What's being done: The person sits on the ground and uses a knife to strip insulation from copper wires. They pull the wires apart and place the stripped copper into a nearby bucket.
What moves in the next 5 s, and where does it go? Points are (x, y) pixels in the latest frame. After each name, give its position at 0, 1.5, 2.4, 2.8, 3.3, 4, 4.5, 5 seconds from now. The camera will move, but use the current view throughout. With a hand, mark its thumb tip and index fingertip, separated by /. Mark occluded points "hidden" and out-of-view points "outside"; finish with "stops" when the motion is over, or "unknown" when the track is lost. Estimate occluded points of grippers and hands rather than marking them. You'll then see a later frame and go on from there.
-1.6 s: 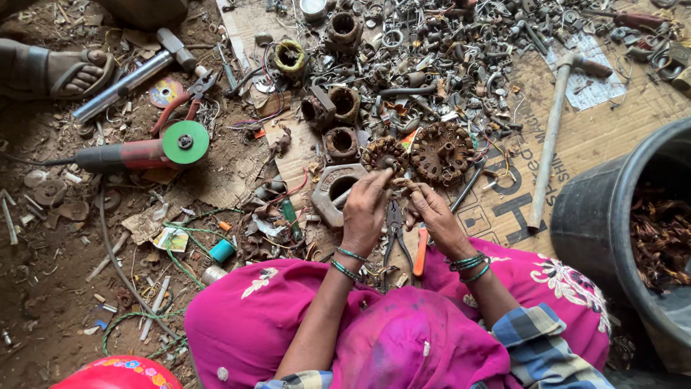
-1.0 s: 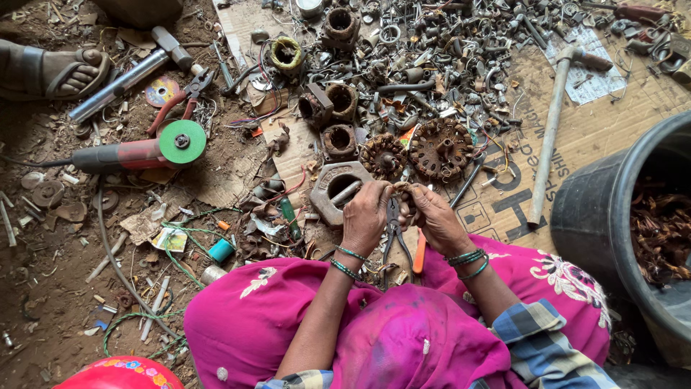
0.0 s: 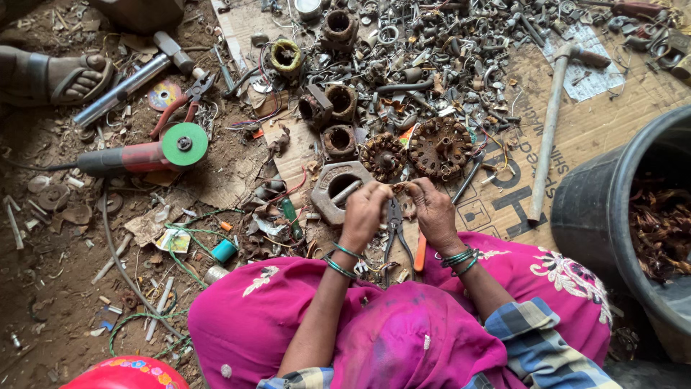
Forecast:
small copper wire bundle with wrapping: (398, 188) (387, 190) (431, 191) (417, 194) (414, 188) (396, 195) stops
left hand: (384, 186)/(391, 196) (384, 192)/(376, 189) (430, 248)/(420, 255) (402, 206)/(393, 210) (398, 211)/(396, 202) (376, 193)/(365, 180) (385, 188)/(380, 186) (382, 187)/(383, 180)
right hand: (410, 186)/(410, 185) (396, 199)/(385, 197) (439, 169)/(435, 172) (433, 173)/(426, 174) (431, 173)/(422, 169) (409, 184)/(399, 176) (408, 184)/(386, 188) (407, 188)/(393, 188)

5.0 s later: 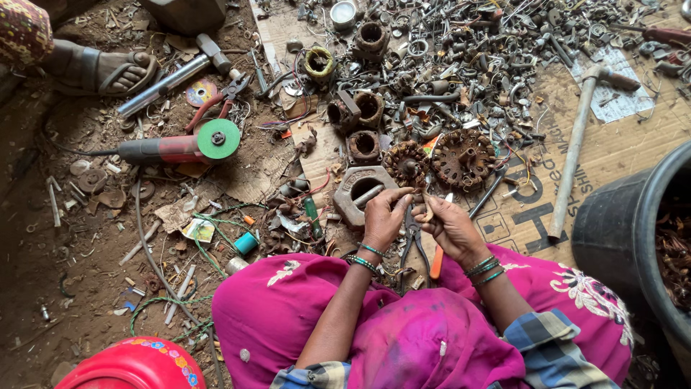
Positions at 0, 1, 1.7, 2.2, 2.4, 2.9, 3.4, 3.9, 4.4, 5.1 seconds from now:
small copper wire bundle with wrapping: (423, 207) (419, 208) (408, 205) (406, 201) (407, 199) (409, 203) (406, 196) stops
left hand: (410, 196)/(411, 189) (410, 194)/(408, 192) (403, 195)/(396, 192) (403, 193)/(399, 194) (407, 192)/(401, 194) (405, 194)/(401, 202) (402, 191)/(404, 193) (401, 192)/(400, 197) (398, 185)/(401, 199) (401, 187)/(404, 192)
right hand: (434, 199)/(419, 199) (428, 202)/(413, 200) (418, 205)/(407, 206) (416, 207)/(407, 202) (413, 209)/(406, 203) (401, 216)/(404, 199) (407, 213)/(408, 195) (401, 216)/(405, 202) (399, 216)/(405, 208) (400, 214)/(403, 201)

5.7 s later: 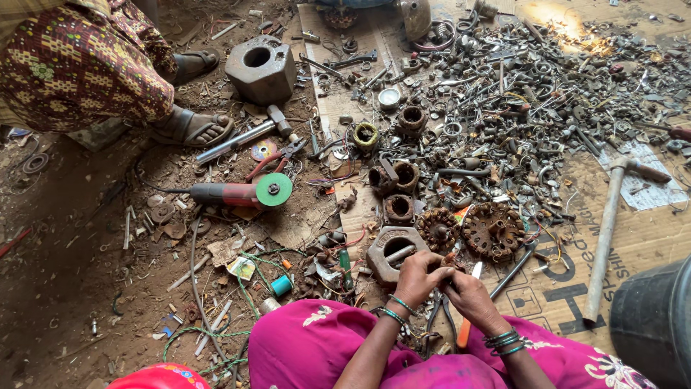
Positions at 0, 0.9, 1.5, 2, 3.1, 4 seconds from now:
right hand: (441, 283)/(444, 279) (443, 279)/(445, 282) (449, 280)/(449, 270) (458, 275)/(448, 279) stops

